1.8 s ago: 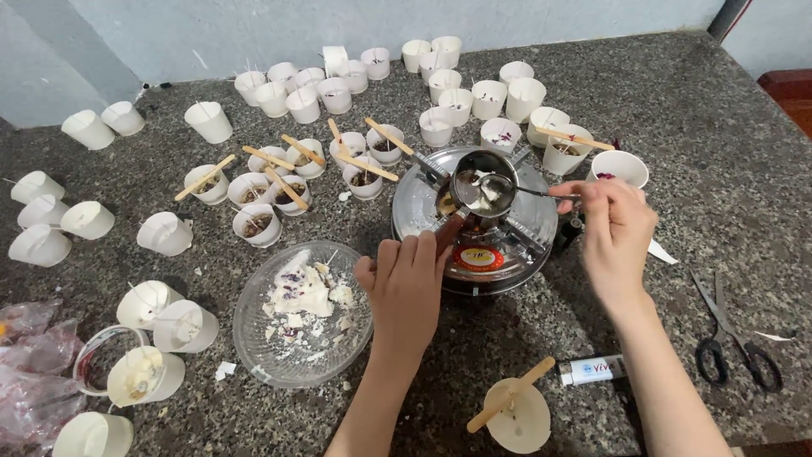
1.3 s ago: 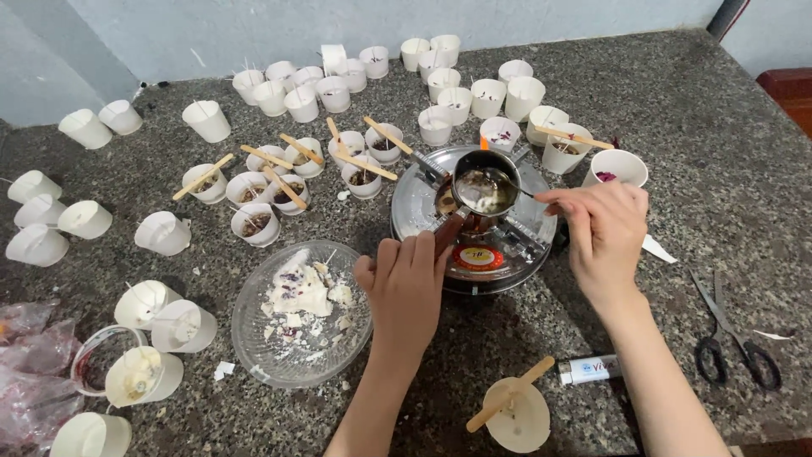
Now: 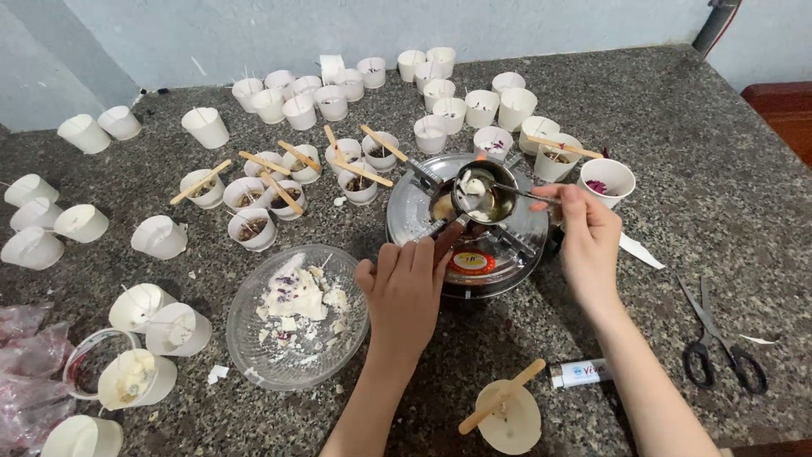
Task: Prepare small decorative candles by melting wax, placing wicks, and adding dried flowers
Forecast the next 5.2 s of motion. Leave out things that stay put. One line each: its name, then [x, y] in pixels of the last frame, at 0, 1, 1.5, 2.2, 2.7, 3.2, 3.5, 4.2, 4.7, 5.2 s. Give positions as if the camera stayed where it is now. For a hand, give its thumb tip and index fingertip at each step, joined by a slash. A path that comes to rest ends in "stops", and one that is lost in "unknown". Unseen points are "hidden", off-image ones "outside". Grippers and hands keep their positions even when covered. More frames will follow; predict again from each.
metal spoon: [513, 190] [514, 194] [508, 201] [513, 206] [514, 209] [514, 195] [514, 188] [515, 199] stops
right hand: [570, 183]/[535, 190] [562, 198]/[538, 202] [555, 186]/[530, 195] [557, 187]/[529, 200] [563, 185]/[534, 201] [564, 186]/[537, 192] [562, 186]/[537, 193] [568, 183]/[540, 195] [554, 192]/[535, 203] [561, 188]/[534, 196]

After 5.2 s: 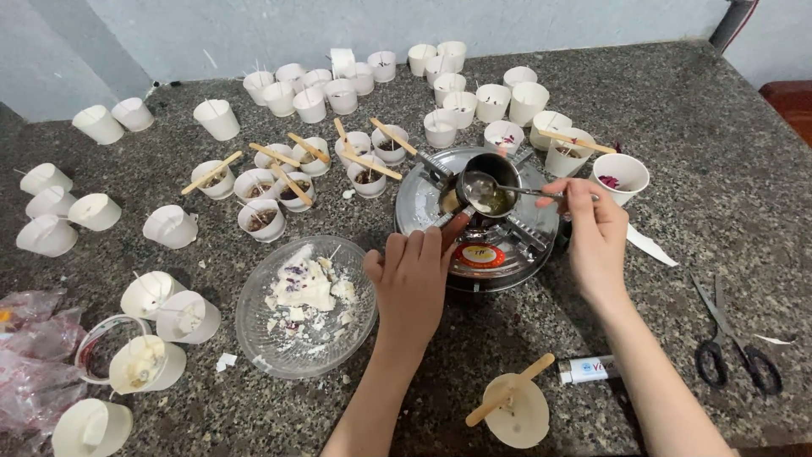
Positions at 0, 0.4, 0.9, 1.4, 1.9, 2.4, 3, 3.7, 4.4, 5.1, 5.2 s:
right hand: [574, 180]/[545, 188] [574, 183]/[547, 195] [561, 180]/[534, 192] [565, 181]/[539, 196] [581, 175]/[552, 176] [561, 181]/[534, 191] [547, 193]/[521, 197] [586, 179]/[548, 190] [570, 188]/[545, 204] [582, 186]/[549, 206] [577, 185]/[546, 204]

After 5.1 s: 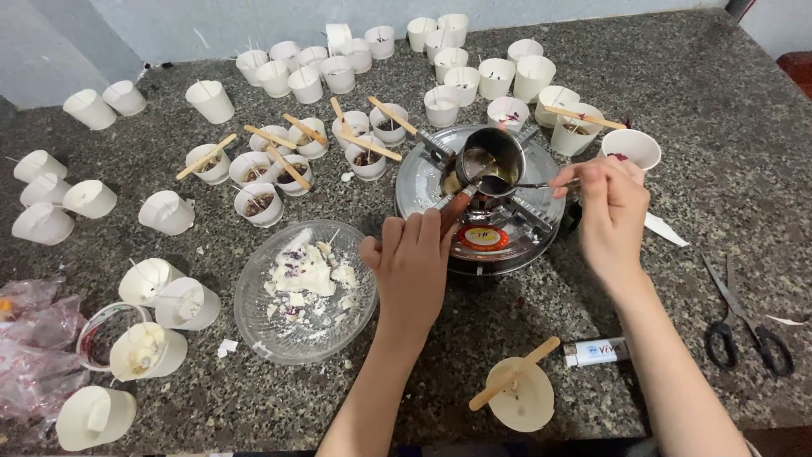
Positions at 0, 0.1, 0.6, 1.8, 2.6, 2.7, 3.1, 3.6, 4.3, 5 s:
metal spoon: [528, 185] [528, 182] [532, 166] [529, 180] [529, 183] [529, 184] [528, 187] [527, 186] [529, 175] [527, 184]
right hand: [592, 162]/[556, 185] [587, 162]/[553, 183] [595, 153]/[559, 166] [592, 162]/[557, 180] [592, 162]/[560, 186] [594, 162]/[560, 186] [581, 165]/[551, 191] [582, 165]/[551, 192] [566, 175]/[550, 186] [579, 175]/[557, 191]

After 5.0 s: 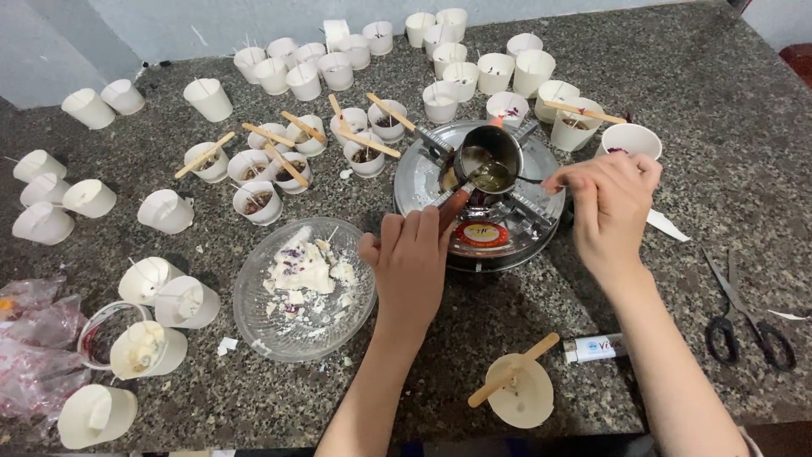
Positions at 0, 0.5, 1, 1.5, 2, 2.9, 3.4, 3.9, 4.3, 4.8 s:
right hand: [578, 170]/[556, 186] [567, 168]/[548, 180] [576, 167]/[556, 185] [567, 166]/[549, 179] [567, 165]/[548, 178] [564, 170]/[552, 184] [573, 179]/[554, 185] [563, 178]/[548, 188] [574, 172]/[553, 189] [567, 171]/[548, 177]

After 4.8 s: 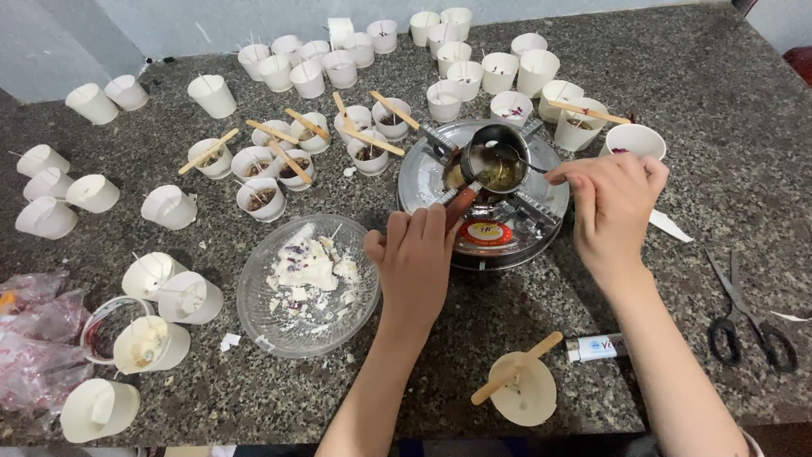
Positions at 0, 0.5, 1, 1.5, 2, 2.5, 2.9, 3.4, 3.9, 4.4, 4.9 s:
metal spoon: [530, 166] [524, 182] [537, 173] [530, 152] [519, 167] [522, 173] [524, 172] [524, 173] [512, 181] [519, 176] [509, 184]
right hand: [573, 169]/[553, 176] [571, 173]/[544, 187] [604, 151]/[569, 164] [583, 152]/[563, 151] [555, 164]/[535, 163] [571, 164]/[548, 173] [571, 161]/[549, 174] [562, 164]/[544, 176] [550, 173]/[528, 180] [560, 169]/[538, 179] [547, 175]/[527, 181]

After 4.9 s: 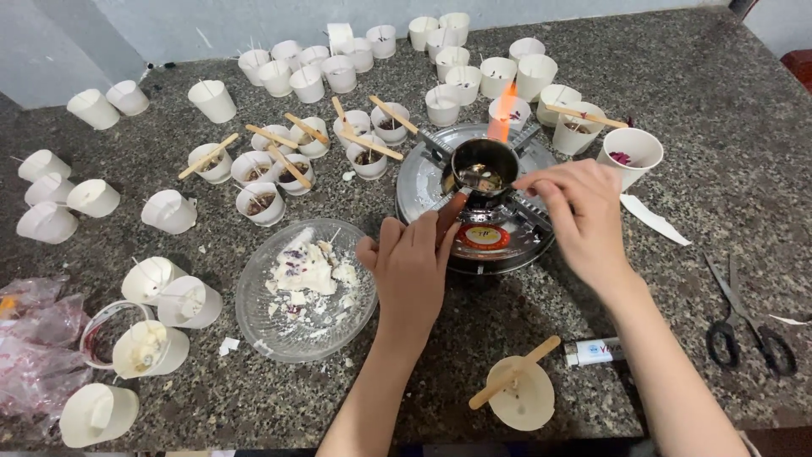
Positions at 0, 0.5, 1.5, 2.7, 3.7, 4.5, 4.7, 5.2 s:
metal spoon: [506, 188] [513, 183] [516, 191] [516, 173] [529, 177] [518, 181] stops
small dark glass bottle: [573, 215] [573, 215] [573, 215] [573, 215] [573, 215] [602, 201] [627, 151] [522, 132]
right hand: [544, 179]/[524, 185] [555, 176]/[533, 184] [557, 175]/[537, 189] [565, 165]/[544, 175] [602, 148]/[559, 150] [587, 208]/[601, 199] [629, 159]/[620, 131] [500, 140]/[510, 128]

